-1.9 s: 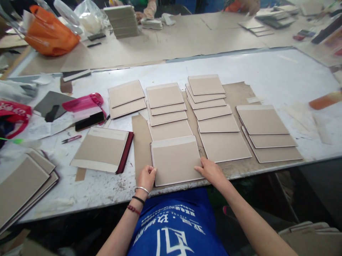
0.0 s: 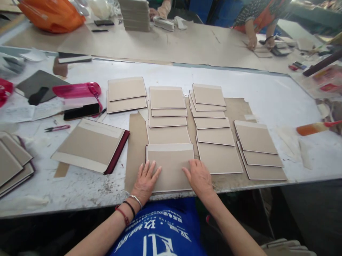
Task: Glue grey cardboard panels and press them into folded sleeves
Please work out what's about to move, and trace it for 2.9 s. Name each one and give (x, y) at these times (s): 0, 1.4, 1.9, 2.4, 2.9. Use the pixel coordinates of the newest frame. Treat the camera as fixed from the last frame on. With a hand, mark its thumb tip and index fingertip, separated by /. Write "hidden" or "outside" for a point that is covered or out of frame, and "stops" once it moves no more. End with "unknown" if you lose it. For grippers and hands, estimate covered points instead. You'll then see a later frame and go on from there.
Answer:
beige folded cardboard sleeve: (170, 167) (169, 168) (167, 169) (167, 173) (185, 163)
left hand: (150, 178)/(161, 168) (152, 168)/(148, 158) (141, 168)/(140, 161) (144, 166)/(147, 162) (172, 166)/(172, 158)
right hand: (184, 169)/(188, 163) (192, 162)/(193, 156) (188, 159)/(186, 155) (192, 161)/(190, 160) (216, 153)/(212, 152)

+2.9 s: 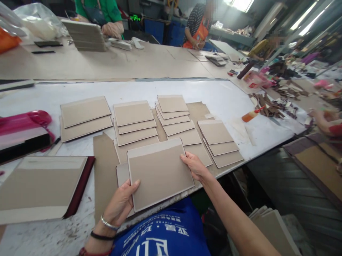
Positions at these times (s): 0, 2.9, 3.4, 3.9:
beige folded cardboard sleeve: (159, 173) (211, 125) stops
thin beige cardboard sheet: (269, 230) (265, 245) (270, 223) (197, 179)
right hand: (180, 156)/(178, 156) outside outside (207, 227)/(204, 218)

